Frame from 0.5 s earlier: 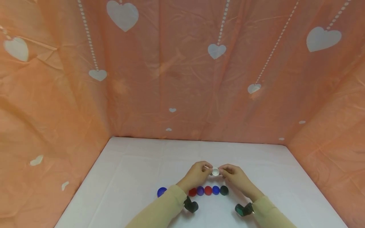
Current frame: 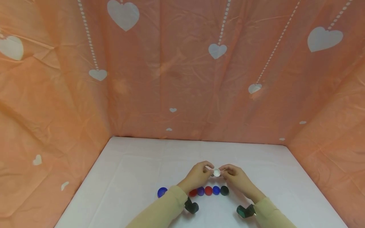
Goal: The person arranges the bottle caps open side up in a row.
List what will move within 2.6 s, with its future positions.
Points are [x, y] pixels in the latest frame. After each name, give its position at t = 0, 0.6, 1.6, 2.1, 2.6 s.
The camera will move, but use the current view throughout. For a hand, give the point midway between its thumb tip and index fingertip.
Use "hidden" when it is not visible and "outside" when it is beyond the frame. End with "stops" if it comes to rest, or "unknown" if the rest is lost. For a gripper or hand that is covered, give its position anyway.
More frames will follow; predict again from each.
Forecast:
white bottle cap: [217, 172] [219, 175] [229, 182] [232, 187] [232, 189]
left hand: [212, 171] [215, 176] [227, 186] [229, 192] [227, 194]
right hand: [218, 172] [219, 174] [227, 183] [230, 188] [230, 191]

